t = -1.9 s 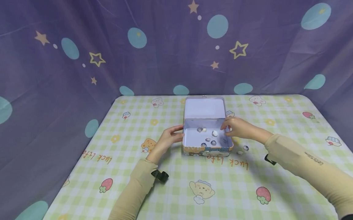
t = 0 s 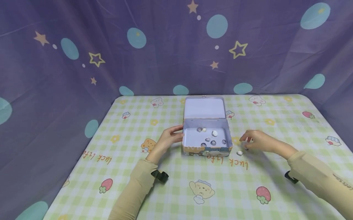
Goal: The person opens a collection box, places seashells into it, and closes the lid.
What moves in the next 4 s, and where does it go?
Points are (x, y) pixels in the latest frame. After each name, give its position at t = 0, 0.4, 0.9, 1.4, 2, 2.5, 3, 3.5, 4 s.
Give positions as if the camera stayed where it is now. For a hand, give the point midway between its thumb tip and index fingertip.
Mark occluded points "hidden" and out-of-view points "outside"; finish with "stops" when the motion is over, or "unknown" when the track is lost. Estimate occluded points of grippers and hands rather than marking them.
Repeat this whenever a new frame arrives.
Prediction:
small purple-gray seashell: (246, 148) (246, 148) (246, 147) (246, 147) (247, 149) (247, 149) (246, 148) (246, 142) (244, 133)
right hand: (239, 144) (240, 147) (240, 148) (240, 148) (241, 150) (241, 150) (241, 149) (241, 144) (240, 134)

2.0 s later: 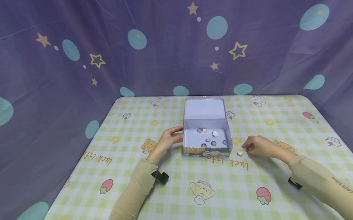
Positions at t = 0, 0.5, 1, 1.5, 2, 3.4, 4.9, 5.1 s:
small purple-gray seashell: (247, 149) (247, 149) (246, 148) (246, 143) (244, 133) (212, 126) (197, 136) (198, 139)
right hand: (241, 150) (242, 150) (241, 150) (242, 144) (240, 135) (207, 127) (195, 136) (197, 133)

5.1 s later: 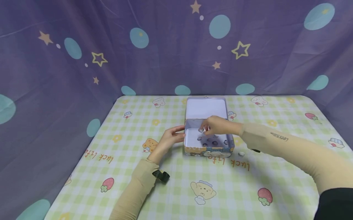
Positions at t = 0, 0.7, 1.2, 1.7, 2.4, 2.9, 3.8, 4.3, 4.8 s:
right hand: (199, 132) (216, 134) (229, 136) (236, 140) (238, 151) (237, 154) stops

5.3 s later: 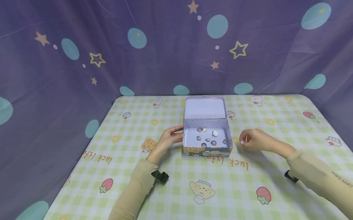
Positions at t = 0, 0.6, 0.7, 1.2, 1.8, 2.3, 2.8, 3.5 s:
small white seashell: (242, 142) (235, 127) (232, 126) (216, 127) (201, 133) (195, 137) (194, 138) (196, 140)
right hand: (237, 144) (229, 128) (227, 127) (211, 130) (196, 137) (190, 140) (190, 139) (200, 134)

